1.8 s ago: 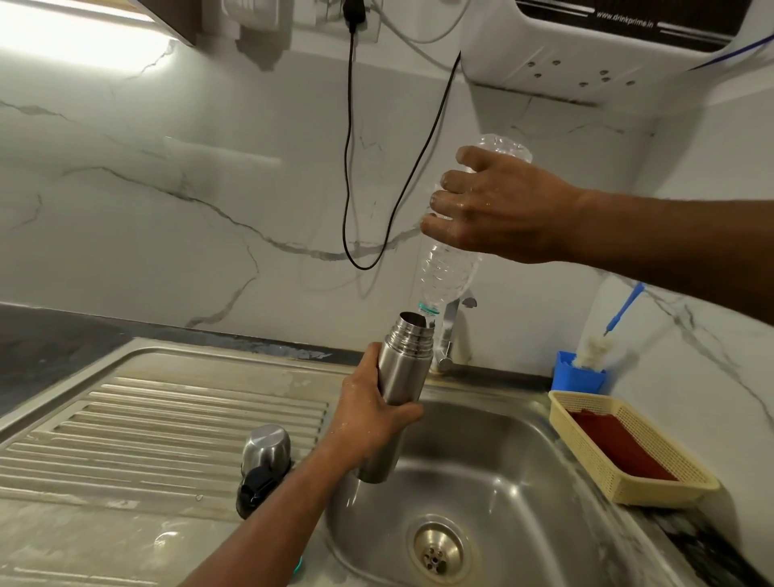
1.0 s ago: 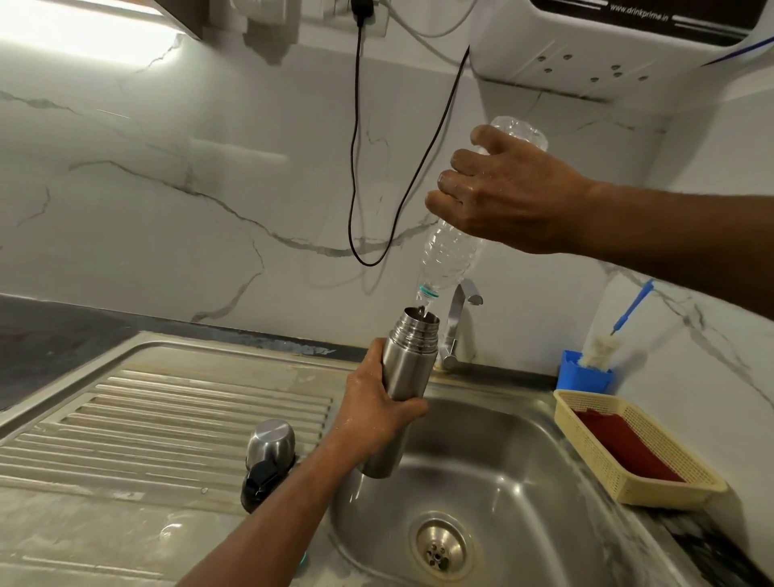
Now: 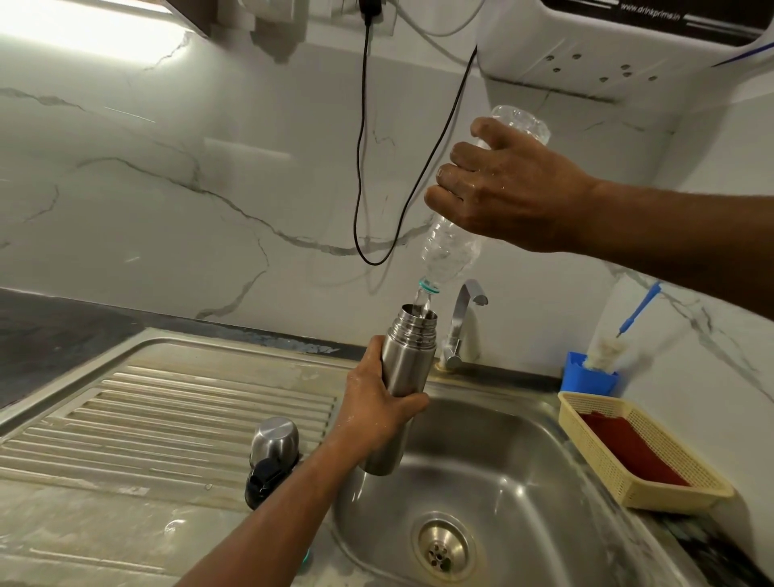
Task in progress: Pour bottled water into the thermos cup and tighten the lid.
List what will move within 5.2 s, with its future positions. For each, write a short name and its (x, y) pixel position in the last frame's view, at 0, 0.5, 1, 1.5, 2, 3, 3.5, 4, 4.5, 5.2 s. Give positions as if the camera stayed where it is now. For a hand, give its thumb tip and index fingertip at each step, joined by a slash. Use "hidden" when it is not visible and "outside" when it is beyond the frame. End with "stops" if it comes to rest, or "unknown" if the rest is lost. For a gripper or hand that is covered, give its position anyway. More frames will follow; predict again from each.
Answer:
stainless steel thermos body: (403, 386) (401, 385) (399, 387) (393, 380) (355, 352) (303, 357) stops
clear plastic water bottle: (474, 202) (475, 198) (483, 197) (503, 235) (437, 424) (433, 424) (431, 424) (427, 422) (423, 414) (421, 414)
teal bottle cap: (306, 557) (306, 557) (306, 557) (306, 557) (306, 557) (306, 557) (306, 557) (306, 560) (403, 428) (405, 363)
left hand: (429, 397)/(403, 347) (426, 396)/(401, 346) (425, 397)/(399, 346) (417, 392)/(390, 342) (382, 360)/(354, 313) (325, 367)/(293, 322) (324, 470)/(329, 430) (301, 563)/(319, 532) (392, 440)/(408, 410) (397, 369)/(393, 355)
right hand: (479, 184)/(458, 176) (477, 181)/(458, 174) (484, 183)/(468, 174) (513, 240)/(498, 205) (407, 430)/(427, 418) (405, 432)/(429, 417) (403, 433)/(429, 416) (398, 435)/(425, 416) (397, 431)/(423, 410) (396, 429)/(423, 405)

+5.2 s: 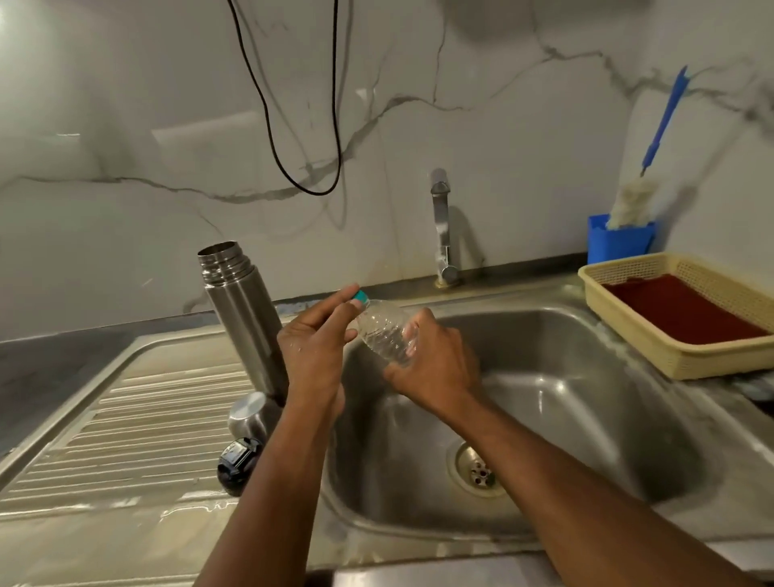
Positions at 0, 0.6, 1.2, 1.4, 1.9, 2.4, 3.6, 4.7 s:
clear plastic water bottle: (405, 345) (411, 345) (398, 356) (385, 356) (389, 359) (393, 381) (365, 255) (335, 264)
teal bottle cap: (360, 297) (359, 299) (360, 303) (361, 305) hidden hidden (353, 205) (343, 203)
left hand: (355, 305)/(350, 291) (355, 306)/(345, 296) (354, 312)/(346, 303) (353, 315)/(359, 292) (354, 303)/(353, 313) (358, 306)/(365, 312) (350, 322)/(335, 314) (208, 330)/(203, 320)
right hand: (380, 369)/(406, 335) (393, 365)/(403, 319) (381, 385)/(393, 340) (372, 396)/(374, 371) (369, 381)/(388, 341) (369, 397)/(367, 385) (356, 267)/(382, 252) (184, 496)/(232, 431)

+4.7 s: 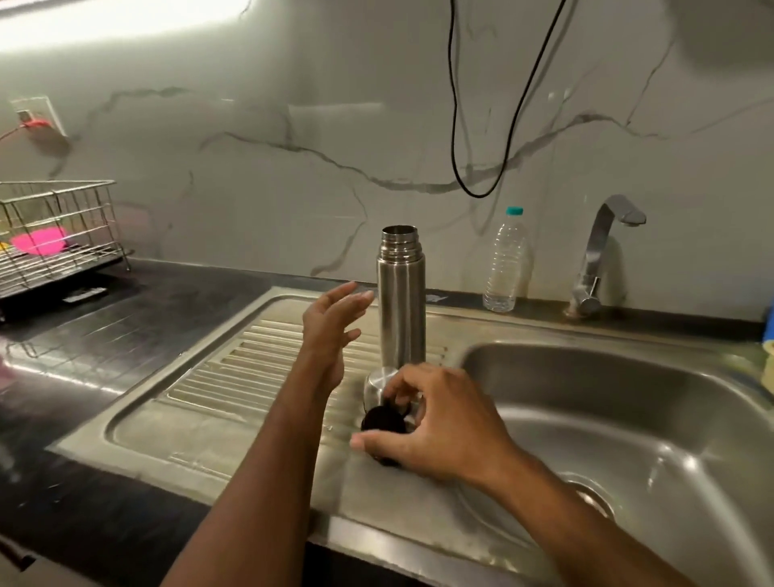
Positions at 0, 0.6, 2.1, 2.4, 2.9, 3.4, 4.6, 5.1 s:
black thermos stopper: (383, 432) (410, 218) (396, 235) (399, 234) (396, 235) stops
left hand: (372, 300)/(359, 288) (419, 334)/(398, 299) (415, 335)/(398, 297) (414, 334)/(400, 297) (414, 335)/(400, 299) (416, 337)/(399, 299) (419, 334)/(400, 299) (408, 344)/(400, 304)
right hand: (353, 441)/(386, 398) (397, 226)/(408, 189) (386, 239)/(392, 227) (377, 235)/(403, 212) (380, 243)/(392, 207) (369, 231)/(392, 210) (376, 245)/(389, 208) (404, 317)/(421, 295)

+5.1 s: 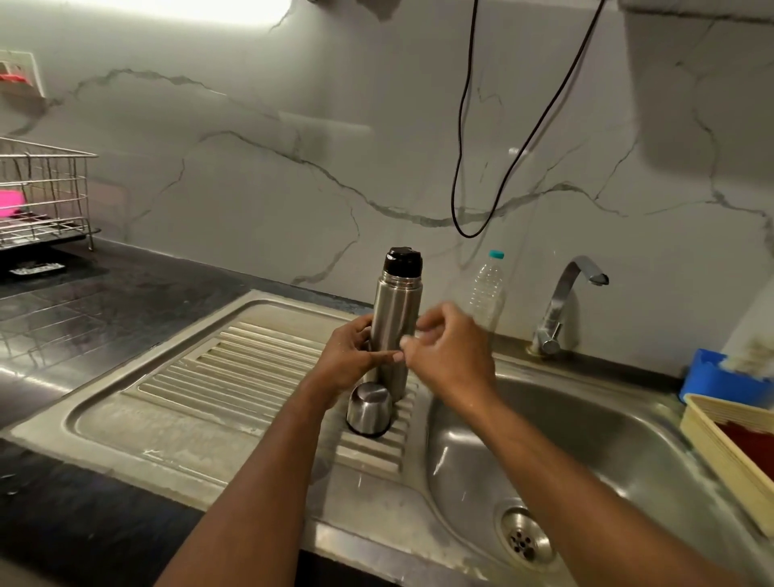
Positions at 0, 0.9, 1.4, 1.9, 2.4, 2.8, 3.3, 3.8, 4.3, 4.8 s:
steel thermos cup lid: (370, 408) (414, 230) (402, 263) (403, 264) (401, 263) (401, 265) (399, 262) (397, 259) (404, 264) (402, 264)
right hand: (402, 337)/(419, 319) (408, 237)/(424, 201) (398, 271)/(404, 237) (383, 266)/(415, 256) (376, 271)/(414, 253) (395, 281)/(386, 249) (382, 274)/(395, 260) (377, 273)/(398, 269) (392, 285)/(407, 257) (370, 275)/(425, 262)

